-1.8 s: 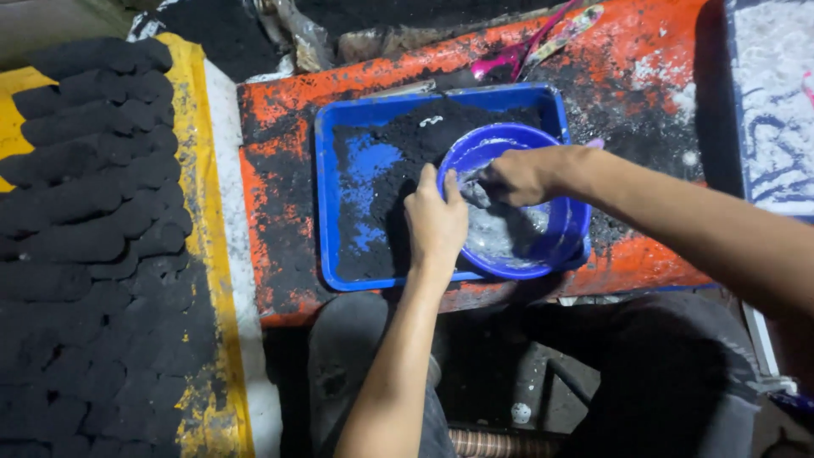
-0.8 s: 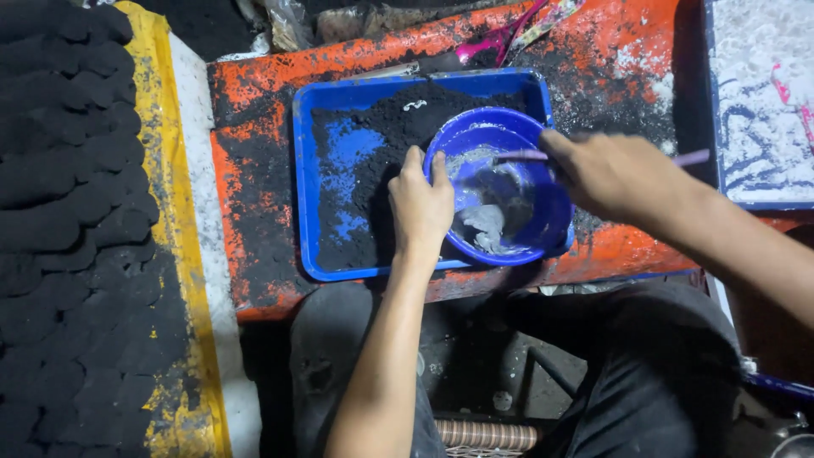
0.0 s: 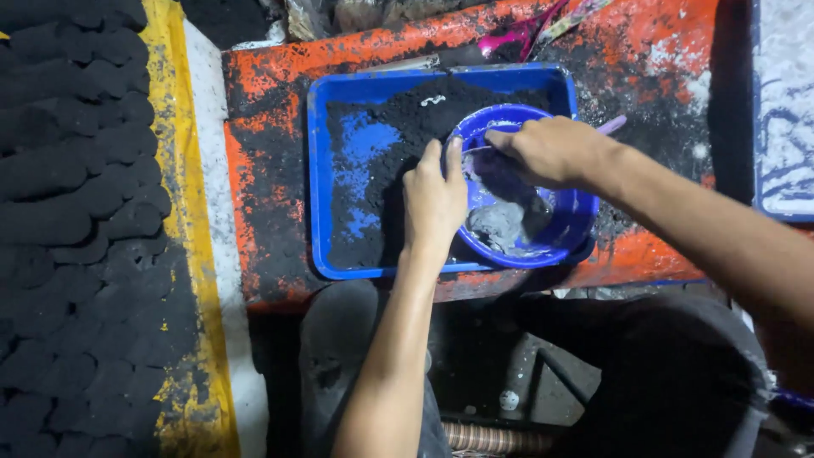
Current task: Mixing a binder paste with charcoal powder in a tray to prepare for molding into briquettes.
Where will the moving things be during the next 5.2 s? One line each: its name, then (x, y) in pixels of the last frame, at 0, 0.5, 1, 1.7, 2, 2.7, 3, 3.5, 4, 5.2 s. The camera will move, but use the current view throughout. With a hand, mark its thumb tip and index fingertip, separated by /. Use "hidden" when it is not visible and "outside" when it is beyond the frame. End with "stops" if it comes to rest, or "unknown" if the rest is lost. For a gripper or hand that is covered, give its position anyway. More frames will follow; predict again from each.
lilac plastic rice paddle: (541, 141) (559, 133) (607, 173) (601, 190) (593, 204) (576, 222) (572, 226) (540, 230) (546, 230) (581, 188)
right hand: (519, 170)/(523, 165) (533, 148)/(512, 128) (568, 192)/(573, 190) (574, 212)/(577, 216) (567, 219)/(565, 226) (568, 250)/(550, 241) (544, 237)/(539, 234) (506, 208)/(509, 222) (497, 215)/(508, 199) (565, 142)/(550, 139)

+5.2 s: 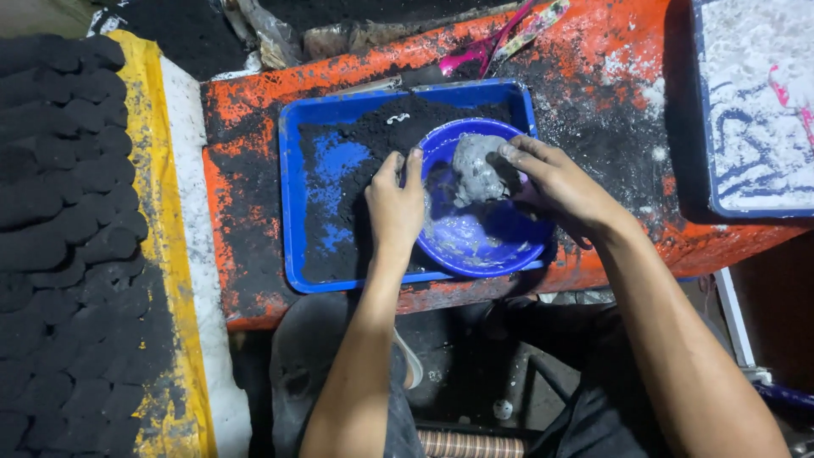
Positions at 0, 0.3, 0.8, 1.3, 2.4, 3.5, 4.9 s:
lilac plastic rice paddle: (528, 197) (527, 199) (526, 199) (533, 193) (528, 177) (546, 187) (538, 185)
right hand: (505, 155)/(499, 152) (504, 160)/(496, 171) (496, 167)/(492, 180) (501, 168)/(501, 155) (499, 201)/(490, 142) (501, 210)/(516, 157) (511, 184)/(502, 154)

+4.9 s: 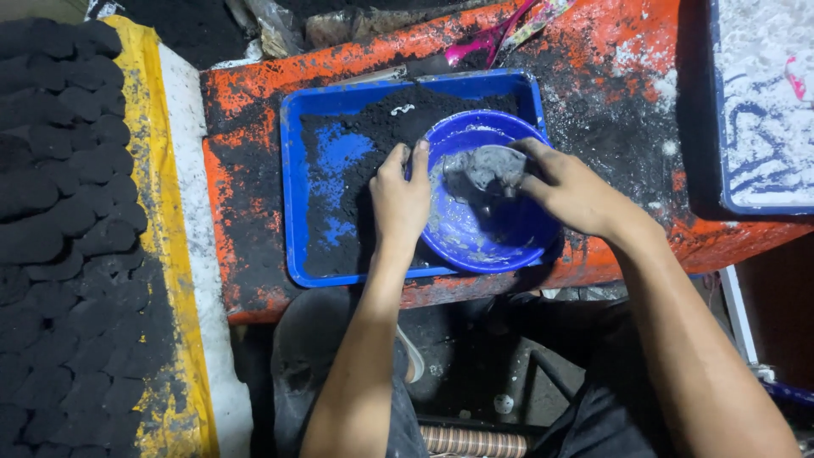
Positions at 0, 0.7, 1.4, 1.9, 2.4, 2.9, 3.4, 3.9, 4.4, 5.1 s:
lilac plastic rice paddle: (547, 178) (540, 173) (536, 167) (550, 168) (552, 160) (555, 161) (553, 157) (559, 146) (547, 181) (535, 180)
left hand: (421, 142)/(411, 147) (422, 142)/(415, 151) (422, 143)/(408, 146) (421, 143)/(409, 147) (423, 146)/(416, 154) (441, 144)/(414, 121) (452, 153)/(436, 134) (429, 144)/(415, 131) (438, 148)/(423, 136) (444, 149)/(427, 137)
right hand: (519, 177)/(509, 146) (519, 175)/(517, 154) (519, 162)/(512, 153) (532, 161)/(518, 141) (515, 149)/(514, 130) (532, 169)/(519, 133) (523, 162)/(517, 128) (530, 147)/(533, 114) (514, 156)/(515, 154) (504, 160)/(517, 182)

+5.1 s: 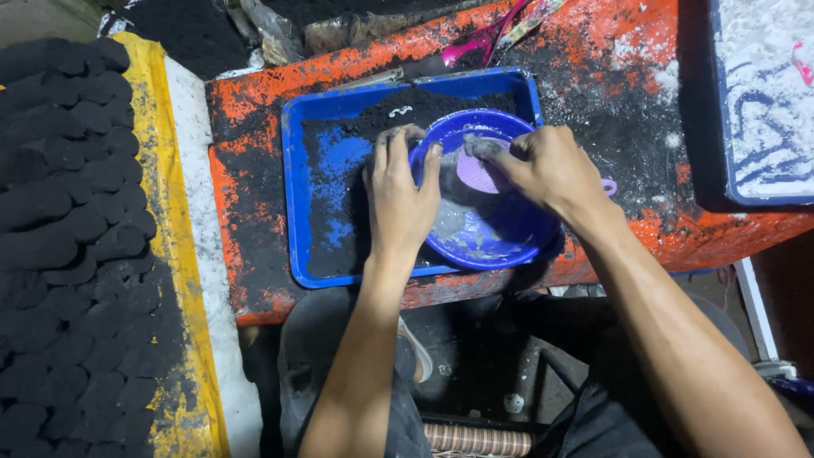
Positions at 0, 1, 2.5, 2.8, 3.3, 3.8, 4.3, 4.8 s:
round blue plastic bowl: (485, 188) (486, 189) (485, 190) (494, 178) (536, 163) (500, 211) (480, 176) (403, 134)
lilac plastic rice paddle: (532, 177) (536, 179) (549, 173) (557, 148) (614, 125) (599, 176) stops
left hand: (437, 149)/(421, 138) (436, 149)/(423, 143) (433, 147)/(420, 140) (431, 162)/(408, 142) (436, 249)/(414, 199) (431, 218)/(407, 169) (410, 191)/(392, 175) (327, 183)/(310, 184)
right hand: (500, 158)/(514, 180) (492, 172)/(495, 163) (491, 167)/(513, 166) (536, 150)/(531, 96) (609, 120)/(626, 78) (574, 169)/(592, 138) (535, 127)/(538, 100) (487, 158)/(500, 104)

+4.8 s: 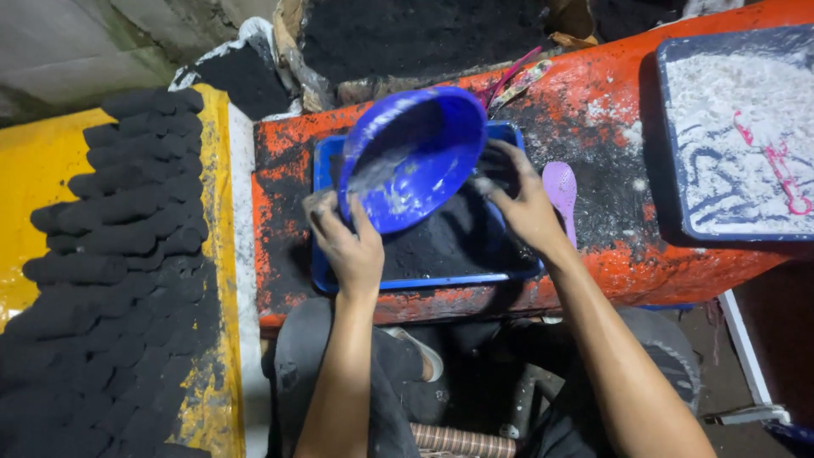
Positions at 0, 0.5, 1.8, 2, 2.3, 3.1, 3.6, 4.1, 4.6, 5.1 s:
round blue plastic bowl: (412, 158) (441, 144) (403, 158) (417, 164) (437, 175) (447, 179) (449, 179) (421, 166) (462, 185) (465, 181)
lilac plastic rice paddle: (563, 206) (563, 206) (560, 157) (500, 185) (492, 219) (483, 220) (487, 215) (495, 209) (496, 209) (502, 202)
left hand: (352, 194)/(340, 194) (398, 197)/(356, 175) (370, 179)/(358, 185) (383, 175)/(370, 179) (413, 208)/(381, 183) (434, 219)/(405, 192) (430, 212)/(402, 189) (408, 204)/(371, 183) (440, 221)/(412, 190) (427, 225)/(397, 194)
right hand: (476, 183)/(486, 143) (502, 163)/(499, 140) (552, 161)/(551, 141) (494, 179)/(497, 164) (482, 215)/(489, 204) (474, 208)/(474, 221) (476, 205)/(475, 213) (485, 202)/(496, 186) (487, 190)/(488, 193) (489, 168)/(491, 162)

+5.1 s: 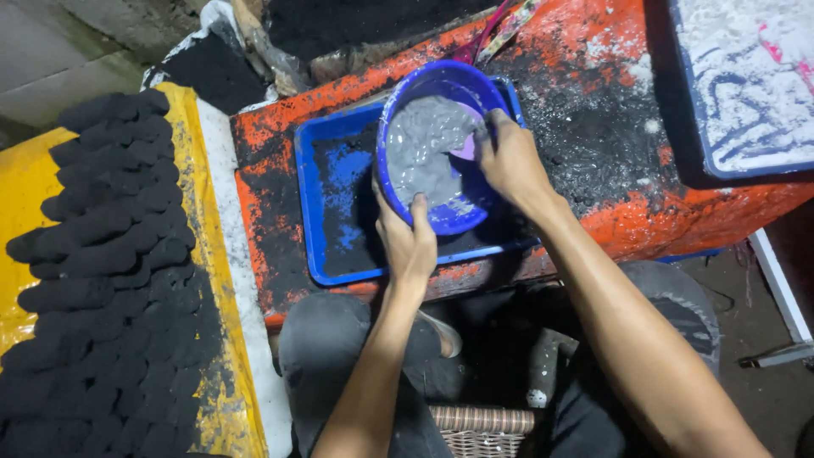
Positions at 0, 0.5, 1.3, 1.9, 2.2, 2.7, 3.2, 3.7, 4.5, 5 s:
round blue plastic bowl: (445, 148) (444, 159) (444, 165) (432, 161) (443, 173) (369, 143) (299, 138) (334, 135) (387, 144) (402, 163)
lilac plastic rice paddle: (493, 165) (488, 172) (484, 179) (470, 177) (460, 180) (461, 156) (477, 155) (487, 130) (461, 168) (461, 201)
left hand: (413, 201)/(378, 172) (416, 203)/(393, 160) (414, 213)/(388, 165) (405, 213)/(388, 165) (408, 210)/(396, 168) (326, 167)/(316, 156) (260, 173)/(245, 166) (295, 169)/(283, 158) (347, 179)/(330, 157) (360, 179)/(343, 158)
right hand: (476, 129)/(478, 122) (478, 142)/(472, 137) (472, 153)/(465, 139) (465, 150)/(456, 136) (449, 156)/(445, 151) (463, 151)/(443, 124) (466, 176)/(449, 129) (470, 139)/(459, 109) (444, 165)/(437, 144) (431, 197)/(425, 183)

